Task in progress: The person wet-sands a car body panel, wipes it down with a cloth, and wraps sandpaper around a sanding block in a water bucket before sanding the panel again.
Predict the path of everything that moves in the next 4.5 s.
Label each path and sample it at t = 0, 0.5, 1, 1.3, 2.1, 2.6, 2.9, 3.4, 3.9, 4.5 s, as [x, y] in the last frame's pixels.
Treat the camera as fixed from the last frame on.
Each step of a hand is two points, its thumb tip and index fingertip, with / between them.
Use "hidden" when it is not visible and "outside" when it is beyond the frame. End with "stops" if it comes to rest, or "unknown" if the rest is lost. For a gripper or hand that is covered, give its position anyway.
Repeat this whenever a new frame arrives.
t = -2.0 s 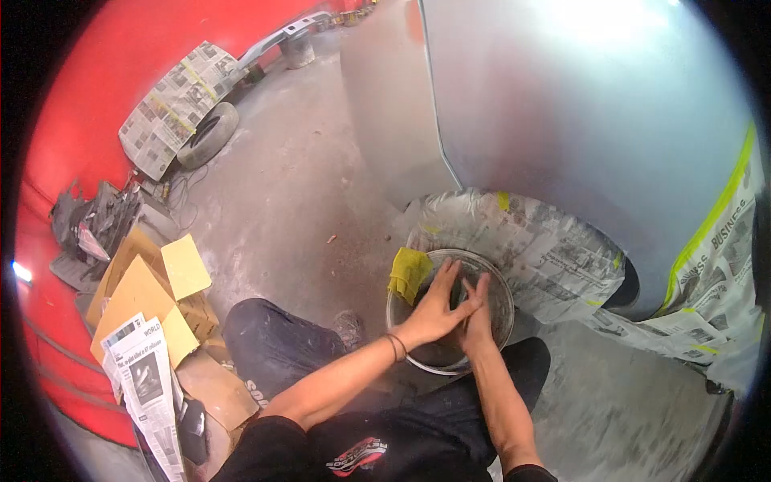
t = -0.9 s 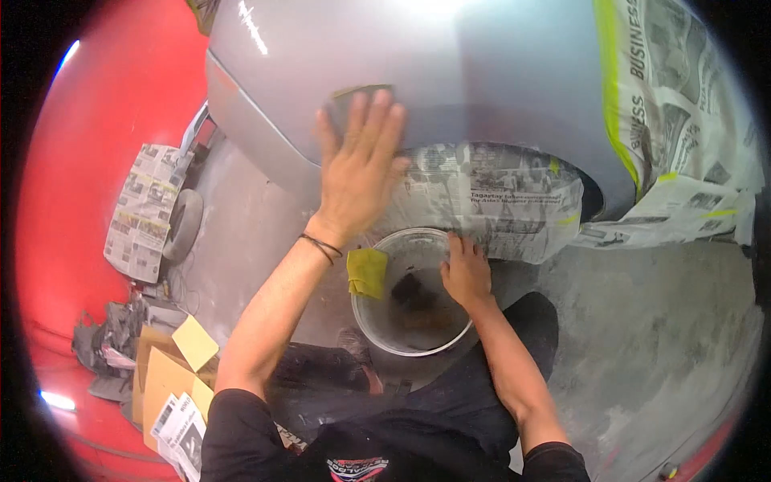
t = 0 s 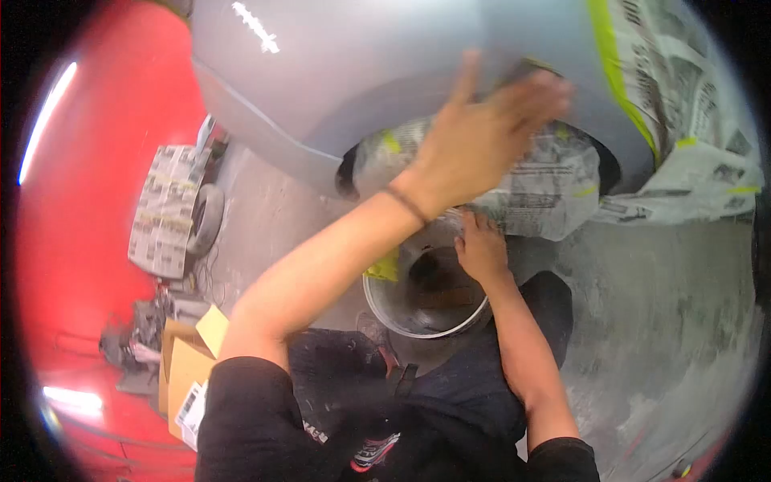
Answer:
dark grey sandpaper pad: [530, 87] [304, 142] [334, 156] [321, 150] [269, 83] [231, 36] [353, 40] [336, 141] [409, 272] [455, 279]
left hand: [523, 137]/[553, 95] [342, 131]/[296, 129] [379, 160]/[328, 141] [358, 156]/[313, 142] [208, 39]/[182, 37] [280, 28]/[245, 7] [393, 85]/[373, 32] [367, 177]/[371, 134] [337, 237]/[337, 231] [204, 51]/[208, 38]
right hand: [460, 239]/[465, 211] [459, 241]/[462, 209] [456, 238]/[456, 204] [457, 238]/[457, 206] [455, 242]/[461, 208] [461, 241]/[464, 208] [461, 241]/[464, 207] [447, 234]/[456, 200] [414, 266]/[422, 255] [456, 283]/[463, 278]

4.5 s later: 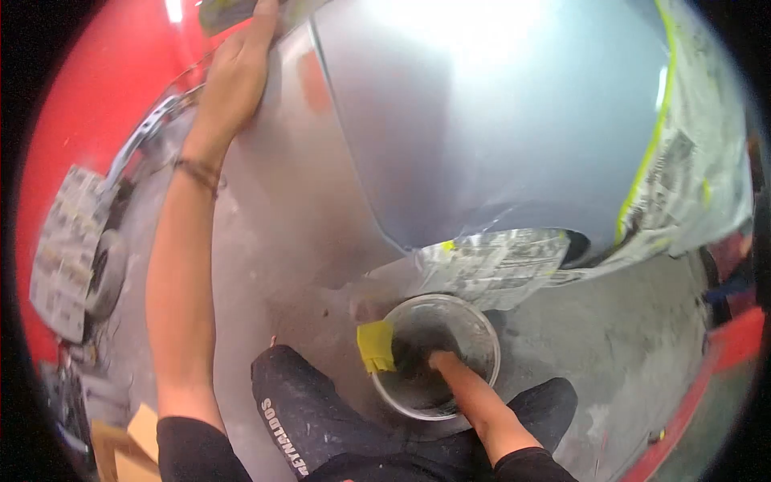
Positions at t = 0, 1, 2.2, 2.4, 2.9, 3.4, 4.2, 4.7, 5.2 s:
dark grey sandpaper pad: [422, 358] [632, 67] [654, 92] [613, 215] [579, 228] [636, 80] hidden hidden hidden
left hand: [261, 31]/[266, 18] [271, 6]/[283, 22] [264, 7]/[279, 20] [258, 10]/[273, 24] [260, 3]/[275, 20] [266, 12]/[284, 33] outside/[278, 49] [267, 5]/[285, 39] [270, 9]/[286, 47]
right hand: [426, 362]/[428, 356] [571, 44]/[627, 42] [626, 72]/[661, 79] [603, 194]/[629, 195] [553, 221]/[591, 222] [601, 77]/[639, 58] unknown

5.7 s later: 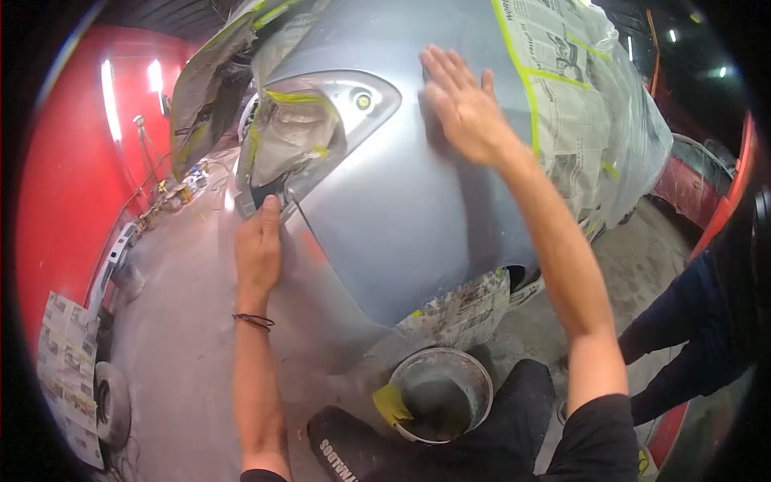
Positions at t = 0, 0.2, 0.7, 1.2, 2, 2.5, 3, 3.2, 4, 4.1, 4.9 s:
dark grey sandpaper pad: [446, 77] [463, 32] [506, 280] [442, 376] [504, 89] [513, 172] [513, 242] [530, 263] [539, 267] [534, 262] [437, 298]
left hand: [273, 201]/[278, 217] [270, 198]/[277, 216] [269, 199]/[275, 210] [268, 197]/[276, 221] [265, 197]/[273, 209] [258, 198]/[253, 192] [239, 193]/[238, 189] [242, 192]/[232, 188] [235, 193]/[230, 189] [230, 194]/[223, 186] [266, 198]/[265, 201]
right hand: [435, 88]/[433, 52] [449, 41]/[453, 20] [540, 265]/[499, 241] [438, 373]/[430, 369] [483, 80]/[508, 66] [494, 79]/[511, 70] [490, 249]/[514, 227] [516, 261]/[533, 252] [540, 259]/[545, 257] [524, 258]/[535, 251] [414, 310]/[432, 280]

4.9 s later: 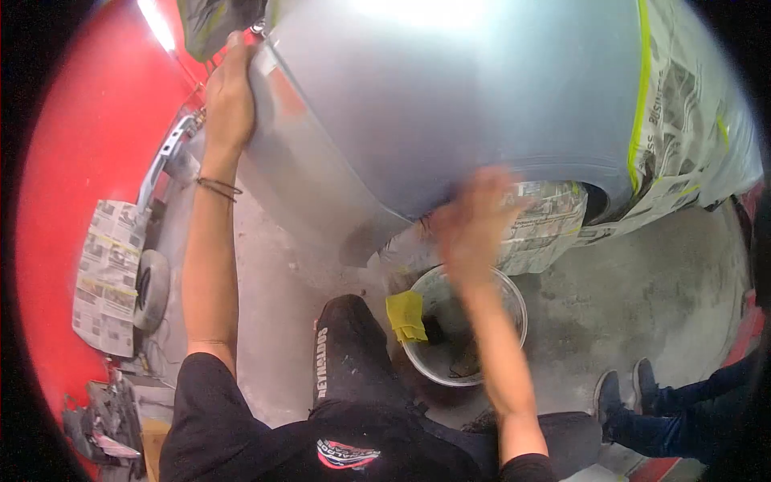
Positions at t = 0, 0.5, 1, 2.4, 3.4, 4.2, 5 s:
dark grey sandpaper pad: [484, 195] [384, 101] [296, 31] hidden hidden hidden hidden
left hand: [234, 40]/[256, 51] [244, 54]/[266, 56] [231, 44]/[264, 68] [227, 41]/[258, 69] [233, 44]/[263, 72] [233, 42]/[259, 68] [231, 40]/[262, 65]
right hand: [449, 205]/[481, 166] [353, 145]/[363, 81] [287, 87]/[268, 22] unknown

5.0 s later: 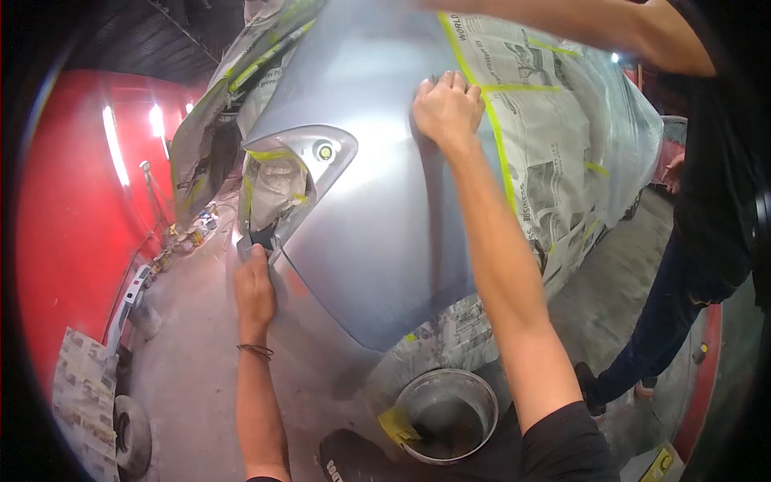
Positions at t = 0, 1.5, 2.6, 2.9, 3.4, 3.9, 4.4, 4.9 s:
dark grey sandpaper pad: [443, 87] [442, 90] [465, 226] [505, 307] hidden hidden hidden hidden
yellow cloth: [398, 424] [398, 424] [398, 424] [398, 424] [387, 417] [454, 380] [501, 319] [521, 280]
left hand: [255, 245]/[269, 260] [254, 248]/[270, 256] [249, 243]/[252, 239] [251, 243]/[254, 235] [274, 272]/[282, 272] [431, 393]/[435, 388] [424, 410]/[423, 389] [349, 438]/[337, 429]
right hand: [427, 85]/[451, 74] [423, 87]/[446, 70] [438, 228]/[468, 207] [508, 309]/[504, 298] [385, 423]/[398, 412] [477, 377]/[482, 364] [487, 335]/[489, 322] [496, 272]/[525, 264]

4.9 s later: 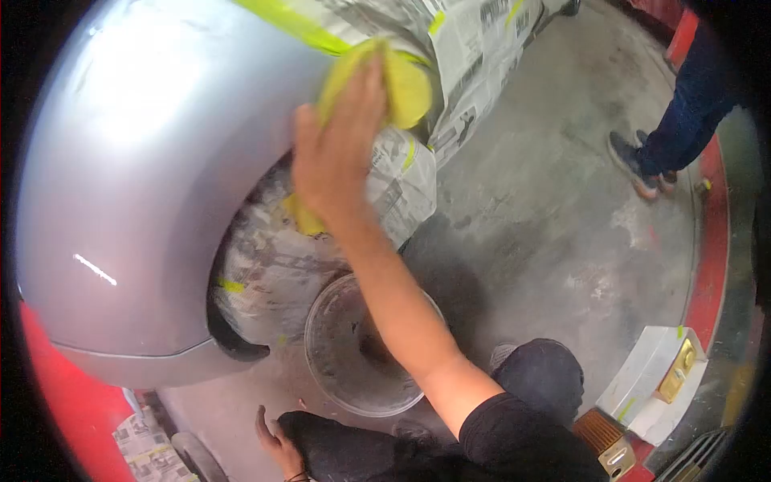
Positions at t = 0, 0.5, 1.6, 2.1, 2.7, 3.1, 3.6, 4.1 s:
yellow cloth: [367, 102] [405, 144] [56, 335] hidden hidden hidden hidden hidden
left hand: [273, 421]/[262, 410] [277, 419]/[269, 405] [131, 438]/[108, 409] unknown
right hand: [300, 112]/[365, 65] [425, 95]/[430, 96] [86, 385]/[51, 348] unknown

